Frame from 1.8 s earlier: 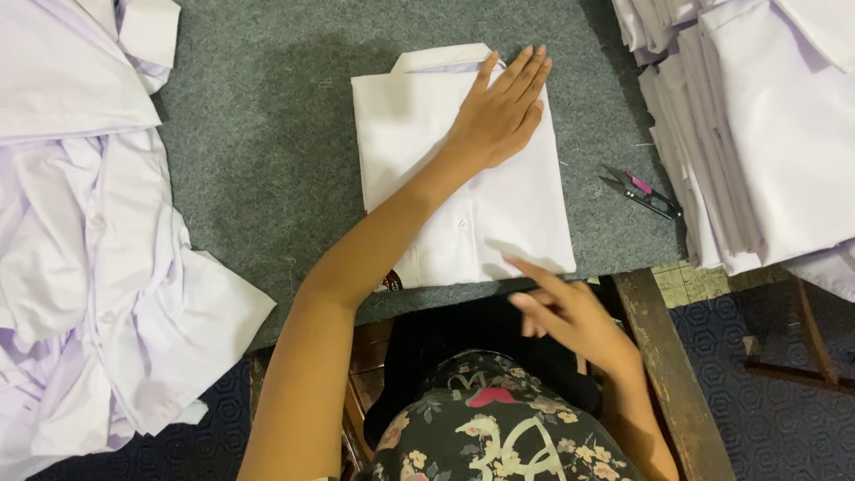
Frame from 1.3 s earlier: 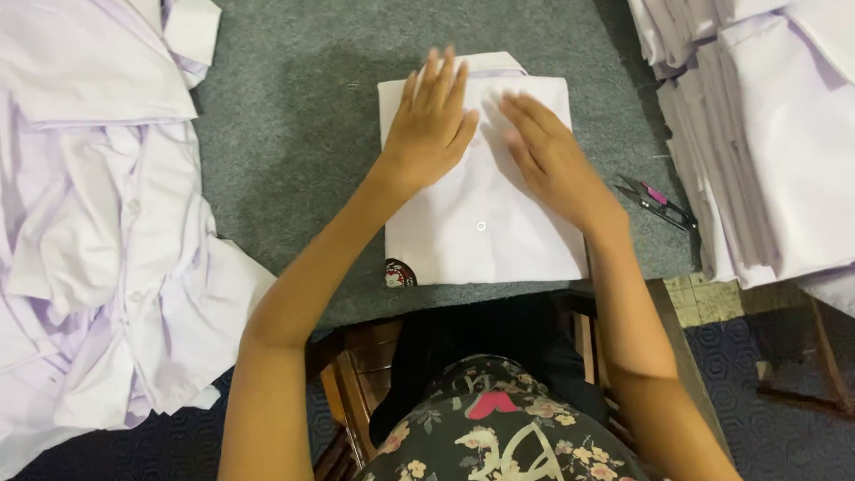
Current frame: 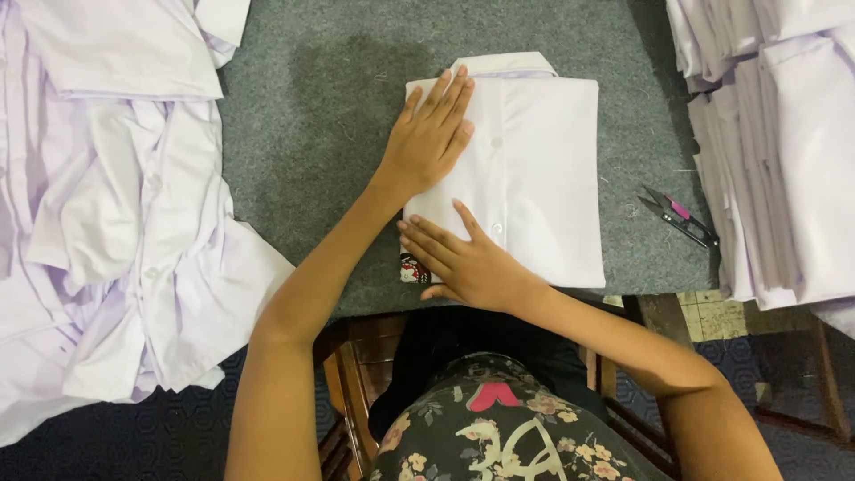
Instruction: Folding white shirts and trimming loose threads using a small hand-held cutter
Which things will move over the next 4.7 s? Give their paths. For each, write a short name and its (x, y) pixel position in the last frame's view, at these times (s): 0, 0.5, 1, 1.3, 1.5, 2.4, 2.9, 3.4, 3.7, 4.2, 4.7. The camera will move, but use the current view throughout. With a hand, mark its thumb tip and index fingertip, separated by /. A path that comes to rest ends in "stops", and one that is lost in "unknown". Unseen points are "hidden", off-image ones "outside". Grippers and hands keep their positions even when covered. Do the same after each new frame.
white collared shirt with badge: (504, 176) (504, 176) (504, 176) (504, 176) (507, 175) (358, 159) (469, 177) (471, 180) (485, 170) (483, 173) (489, 176)
left hand: (469, 126)/(472, 81) (470, 127)/(472, 82) (453, 119)/(459, 77) (424, 130)/(401, 156) (433, 166)/(409, 182) (366, 86)/(379, 51) (582, 190)/(557, 178) (366, 117)/(354, 125) (386, 106)/(385, 103) (400, 75)/(394, 82) (405, 85)/(394, 80)
right hand: (420, 295)/(401, 239) (488, 329)/(455, 310) (556, 286)/(541, 291) (573, 247)/(576, 250) (613, 203)/(612, 220) (567, 201)/(559, 190) (606, 171)/(577, 158) (570, 161)/(572, 141) (569, 135)/(585, 111) (571, 79)/(574, 80) (578, 84)/(600, 80)

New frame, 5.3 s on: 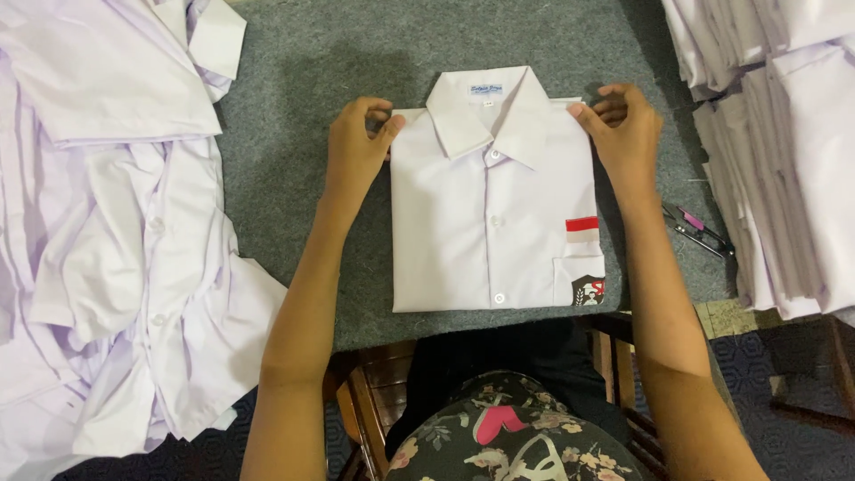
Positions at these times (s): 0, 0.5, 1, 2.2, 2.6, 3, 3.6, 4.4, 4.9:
white collared shirt with badge: (494, 198) (485, 173) (480, 177) stops
left hand: (401, 117)/(390, 107) (382, 108)/(371, 97) (426, 126)/(434, 103) (410, 122)/(416, 101) (410, 123)/(417, 103) (417, 126)/(418, 100) (479, 170)/(477, 117) (374, 113)/(365, 141) (397, 136)/(392, 153)
right hand: (571, 106)/(597, 94) (563, 72)/(570, 65) (489, 243)/(475, 235) (537, 272)/(529, 284) (548, 291)/(508, 297) (549, 288)/(523, 285) (606, 229)/(594, 202) (579, 202)/(577, 189) (559, 131)/(564, 150)

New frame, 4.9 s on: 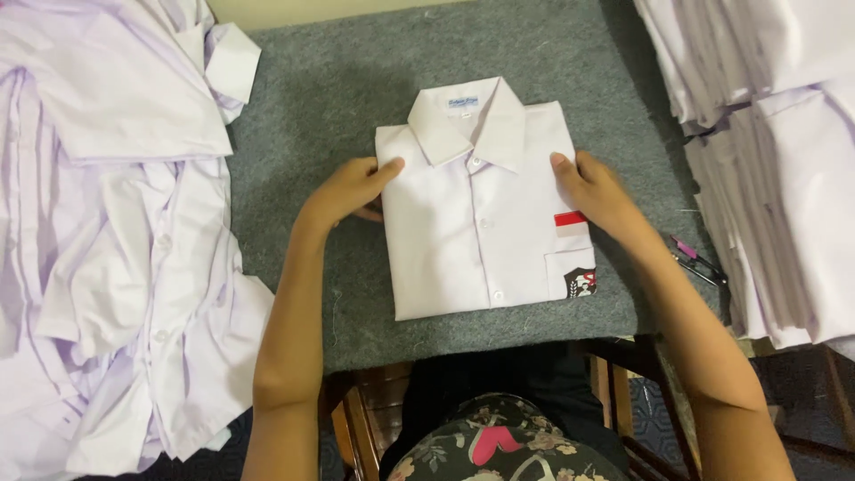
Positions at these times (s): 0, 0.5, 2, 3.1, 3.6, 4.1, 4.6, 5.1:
white collared shirt with badge: (482, 206) (522, 181) outside (808, 179) stops
white collared shirt with badge: (107, 77) (107, 77) (107, 77) (107, 77) (107, 77) (107, 77) (107, 77) outside
left hand: (401, 162)/(395, 177) (443, 136)/(426, 110) outside outside outside (424, 202)/(429, 182) outside (2, 247)/outside
right hand: (556, 159)/(561, 177) (627, 137)/(622, 135) outside outside (850, 233)/outside (530, 243)/(534, 243) (270, 276)/(290, 283) (161, 216)/(159, 218)

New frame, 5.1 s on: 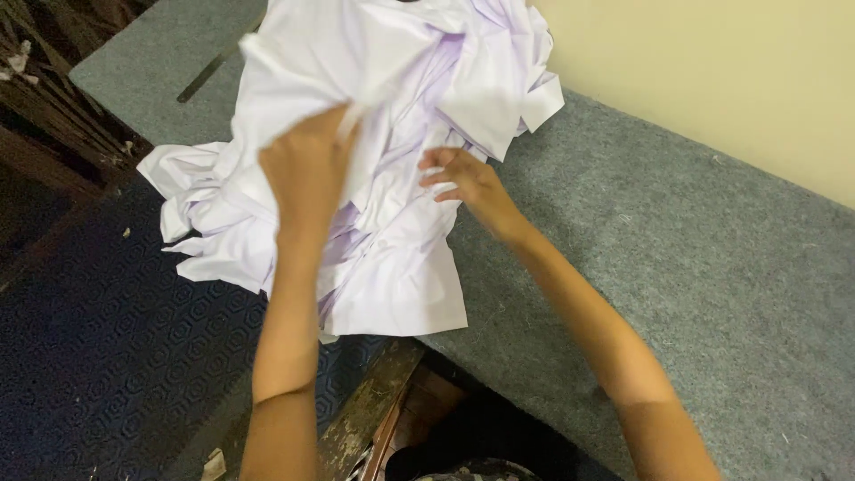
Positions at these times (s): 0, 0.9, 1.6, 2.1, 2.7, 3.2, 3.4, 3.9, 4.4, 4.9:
white collared shirt with badge: (347, 87) (590, 292) (634, 318) (635, 320) (608, 332) (618, 336) (639, 327) (617, 338) (608, 340) (623, 341)
left hand: (362, 118)/(347, 106) (634, 431)/(622, 412) (558, 247)/(531, 226) (523, 225)/(521, 200) (489, 274)/(467, 204) (620, 187)/(619, 115) (571, 157)/(596, 135) (498, 176)/(505, 150) (540, 178)/(522, 184) (531, 203)/(531, 154)
right hand: (443, 158)/(425, 157) (701, 242)/(698, 224) (835, 319)/outside (717, 314)/(732, 301) (801, 375)/(783, 371) (748, 298)/(743, 270) outside outside (783, 326)/(762, 338) (803, 365)/(824, 377)

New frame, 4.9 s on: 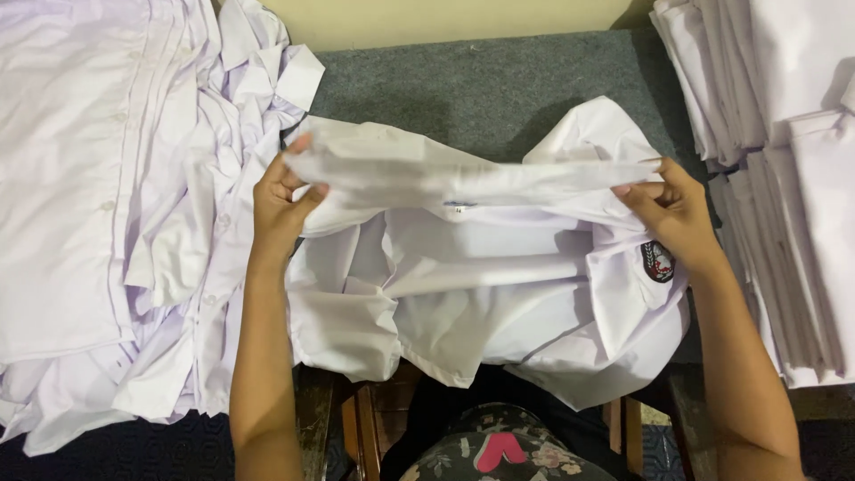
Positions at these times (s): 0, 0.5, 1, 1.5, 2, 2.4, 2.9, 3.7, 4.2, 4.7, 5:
white collared shirt with badge: (488, 254) (490, 259) (491, 261) (495, 262) (495, 258) (492, 257) (490, 260) (491, 259) (489, 258) (476, 258) (400, 258)
left hand: (330, 184)/(308, 137) (345, 196)/(315, 213) (381, 200)/(354, 156) (359, 234)/(365, 256) (341, 252)/(371, 270) (329, 260)/(372, 275) (333, 260)/(368, 268) (342, 262)/(372, 262) (376, 230)/(372, 217) (290, 143)/(285, 171) (124, 156)/(89, 152)
right hand: (621, 191)/(638, 193) (623, 182)/(634, 182) (596, 198)/(621, 169) (626, 219)/(599, 227) (617, 214)/(597, 223) (604, 218)/(600, 225) (634, 237)/(593, 249) (527, 150)/(523, 146) (636, 213)/(612, 197) (568, 258)/(539, 215) (547, 350)/(503, 308)

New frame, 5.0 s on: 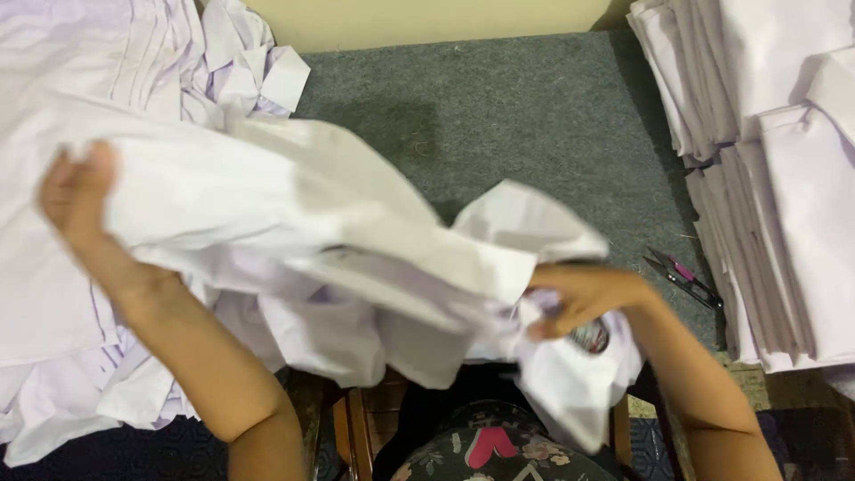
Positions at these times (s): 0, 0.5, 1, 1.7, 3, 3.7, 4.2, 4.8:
white collared shirt with badge: (387, 254) (452, 226) (462, 233) (451, 251) (451, 251) (449, 241) (459, 229) (461, 242)
black and pink thread snips: (684, 278) (684, 278) (684, 278) (684, 278) (595, 261) (642, 206) (666, 196) (730, 297)
left hand: (104, 153)/(67, 149) (282, 62)/(237, 107) (311, 56)/(286, 89) (555, 165)/(559, 152) (511, 211)/(511, 184) (397, 127)/(406, 91) (516, 286)/(519, 262) (394, 283)/(402, 293)
right hand: (534, 340)/(490, 300) (617, 109)/(607, 110) (547, 104)/(562, 119) (630, 207)/(626, 195) (573, 285)/(595, 271) (628, 244)/(621, 199) (654, 204)/(653, 187) (694, 298)/(684, 308)

